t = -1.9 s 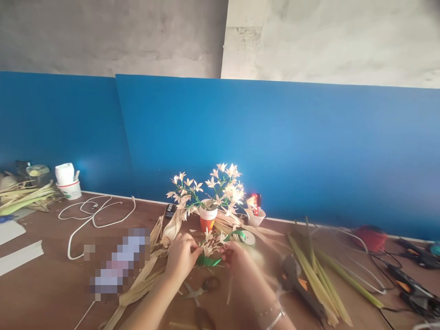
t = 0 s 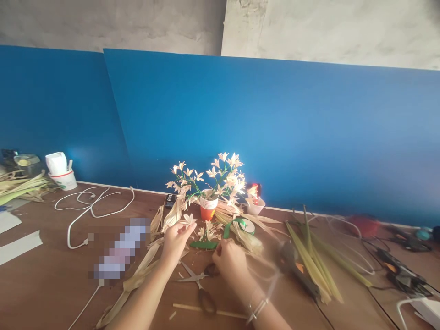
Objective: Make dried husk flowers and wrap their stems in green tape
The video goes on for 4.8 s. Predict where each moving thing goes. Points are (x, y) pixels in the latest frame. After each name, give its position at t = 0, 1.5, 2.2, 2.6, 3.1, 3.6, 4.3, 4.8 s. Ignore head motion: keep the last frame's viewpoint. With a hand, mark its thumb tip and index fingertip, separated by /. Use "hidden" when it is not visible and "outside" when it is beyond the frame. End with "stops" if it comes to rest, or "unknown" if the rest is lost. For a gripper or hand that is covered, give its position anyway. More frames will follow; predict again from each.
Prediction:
small dried husk flower: (189, 221) (194, 221) (199, 222) (201, 224) (203, 224) (205, 225) stops
left hand: (196, 223)/(195, 229) (199, 225)/(203, 228) (200, 228)/(206, 229) (202, 230)/(208, 233) (204, 230)/(211, 232) (204, 230)/(208, 228) (207, 231)/(207, 238) (208, 231)/(206, 237)
right hand: (222, 253)/(219, 255) (227, 224)/(225, 227) (202, 243)/(201, 244) (201, 240)/(202, 243) stops

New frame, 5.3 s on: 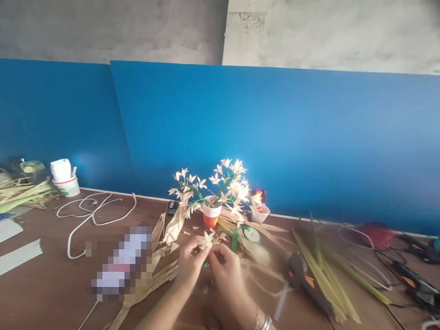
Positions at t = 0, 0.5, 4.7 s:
small dried husk flower: (208, 239) (197, 230) (207, 235)
left hand: (212, 244)/(210, 250) (203, 236)/(202, 237) (207, 241)/(208, 245)
right hand: (208, 251)/(205, 256) (228, 258)/(221, 259) (250, 216)/(244, 216)

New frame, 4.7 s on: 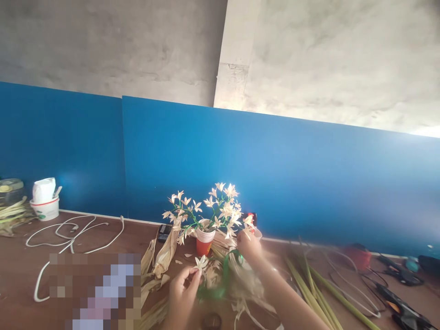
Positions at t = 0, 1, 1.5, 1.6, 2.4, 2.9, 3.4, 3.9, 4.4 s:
small dried husk flower: (201, 263) (198, 261) (193, 256) (195, 255) (206, 269) (203, 269) (178, 247) (184, 251) (187, 252)
left hand: (202, 269)/(202, 275) (200, 268)/(199, 271) (196, 261)/(197, 265) (197, 263)/(197, 265) (206, 279)/(207, 277) (206, 274)/(205, 273) (181, 254)/(181, 253) (185, 259)/(188, 258) (188, 260)/(190, 258)
right hand: (243, 240)/(237, 241) (252, 249)/(250, 244) unknown

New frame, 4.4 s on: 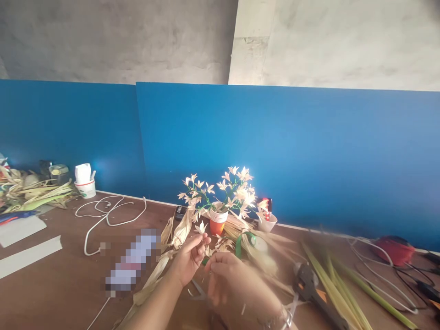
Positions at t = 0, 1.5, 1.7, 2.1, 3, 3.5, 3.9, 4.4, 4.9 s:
left hand: (202, 236)/(204, 235) (209, 238)/(210, 239) (209, 239)/(210, 239) (208, 238)/(209, 238) (207, 240)/(208, 240) (208, 242)/(210, 243) (208, 242)/(211, 240) stops
right hand: (210, 269)/(205, 272) (211, 269)/(204, 270) (215, 268)/(205, 271) (214, 269)/(205, 271) (216, 267)/(207, 272) (215, 267)/(206, 269) (216, 265)/(210, 269) (216, 267)/(210, 269) (218, 274)/(208, 273)

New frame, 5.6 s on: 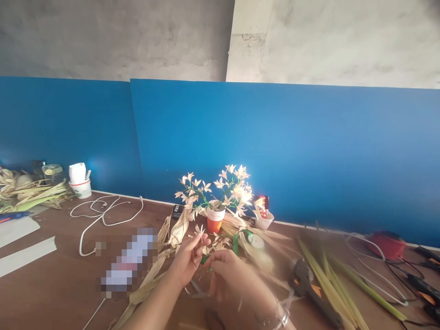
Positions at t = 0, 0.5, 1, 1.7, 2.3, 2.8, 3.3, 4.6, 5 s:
right hand: (215, 271)/(205, 269) (215, 272)/(202, 272) (207, 256)/(202, 262) (208, 256)/(204, 259) (208, 256)/(203, 259) (207, 256)/(201, 260) (207, 256)/(201, 259) (205, 257)/(200, 263) (206, 258)/(201, 264)

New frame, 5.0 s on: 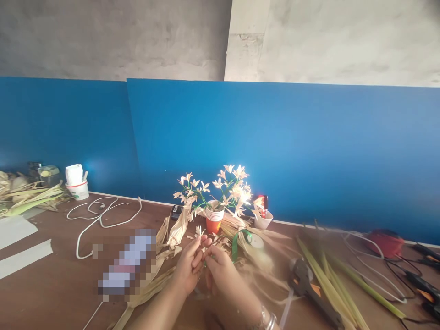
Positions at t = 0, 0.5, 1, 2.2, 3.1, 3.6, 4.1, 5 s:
small dried husk flower: (199, 232) (200, 233) (200, 233) (214, 248) (214, 244) (215, 248) (216, 249) (208, 241)
left hand: (201, 235)/(207, 238) (200, 237)/(207, 240) (204, 236)/(208, 239) (213, 252)/(217, 252) (218, 251)/(218, 249) (211, 249)/(212, 234) (214, 252)/(214, 248) (207, 241)/(203, 245)
right hand: (205, 259)/(200, 265) (205, 258)/(200, 264) (205, 258)/(203, 263) (219, 247)/(221, 252) (218, 248)/(223, 255) (222, 250)/(232, 258) (221, 251)/(233, 258) (210, 248)/(213, 252)

